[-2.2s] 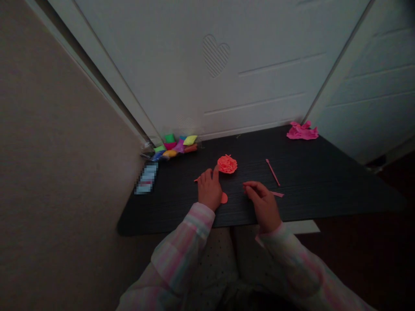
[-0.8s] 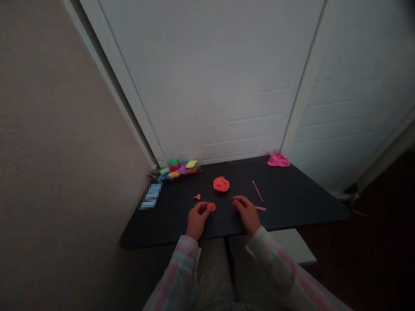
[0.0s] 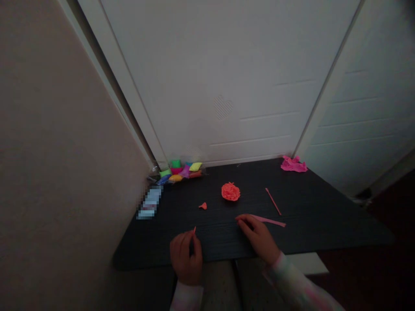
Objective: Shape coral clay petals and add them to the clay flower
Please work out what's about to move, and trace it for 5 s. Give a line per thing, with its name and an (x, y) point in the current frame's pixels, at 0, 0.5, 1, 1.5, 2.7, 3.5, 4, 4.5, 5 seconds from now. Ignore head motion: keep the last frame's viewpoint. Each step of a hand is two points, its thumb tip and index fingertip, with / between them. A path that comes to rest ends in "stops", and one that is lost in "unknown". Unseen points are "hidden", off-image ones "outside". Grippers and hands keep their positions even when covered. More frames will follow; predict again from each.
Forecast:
flat coral clay disc: (195, 231) (207, 225) (237, 226) hidden (237, 229) stops
left hand: (194, 236)/(195, 232) (207, 231)/(209, 227) (238, 233)/(242, 228) (249, 248)/(244, 227) (237, 240)/(237, 228) (235, 243)/(236, 229) (238, 242)/(241, 229) (239, 241)/(240, 225) (247, 249)/(244, 228)
right hand: (239, 221)/(235, 221) (241, 220)/(237, 220) (264, 218)/(259, 216) (262, 220)/(260, 217) (250, 240)/(236, 228) (252, 230)/(243, 219) (260, 218)/(260, 222) (253, 220)/(247, 217) (254, 220)/(247, 217)

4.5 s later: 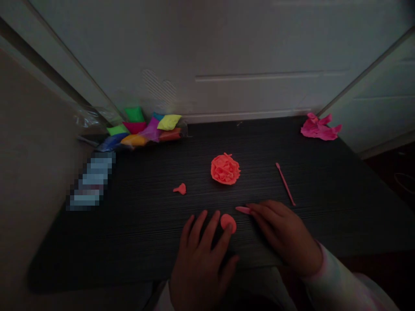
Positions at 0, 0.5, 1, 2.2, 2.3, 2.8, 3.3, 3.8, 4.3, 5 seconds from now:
pink plastic clay knife: (259, 214) (260, 214) (283, 206) (294, 202) stops
left hand: (230, 249)/(233, 225) (241, 264)/(239, 229) (261, 207)/(262, 201) (242, 215)/(254, 208) (238, 208)/(248, 201) (267, 202)/(265, 199) (224, 186)/(233, 178) (266, 201)/(264, 197) (259, 196)/(261, 190) (265, 207)/(266, 196)
right hand: (254, 216)/(244, 208) (256, 215)/(244, 207) (274, 202)/(268, 195) (287, 197)/(279, 190) (285, 197)/(277, 190) (288, 197)/(281, 191) stops

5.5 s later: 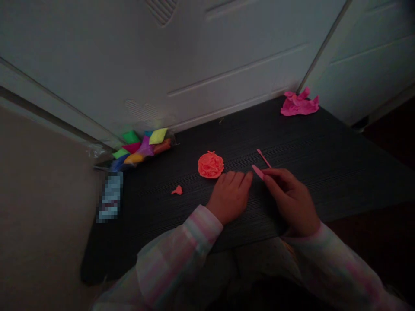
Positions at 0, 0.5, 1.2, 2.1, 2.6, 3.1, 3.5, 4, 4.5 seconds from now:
left hand: (250, 188)/(253, 176) (236, 178)/(241, 169) (238, 182)/(244, 169) (253, 209)/(252, 195) (253, 197)/(258, 184) (238, 194)/(242, 184) (237, 195)/(240, 183) (264, 212)/(256, 185) (225, 198)/(230, 193)

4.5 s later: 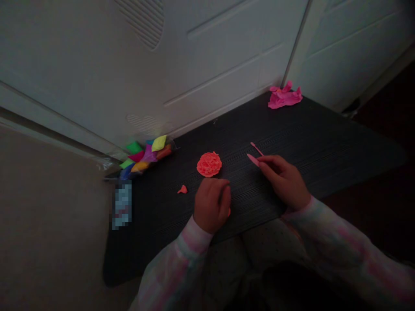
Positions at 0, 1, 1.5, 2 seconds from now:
left hand: (223, 188)/(227, 183) (194, 171)/(207, 161) (254, 187)/(249, 176) (227, 184)/(233, 180)

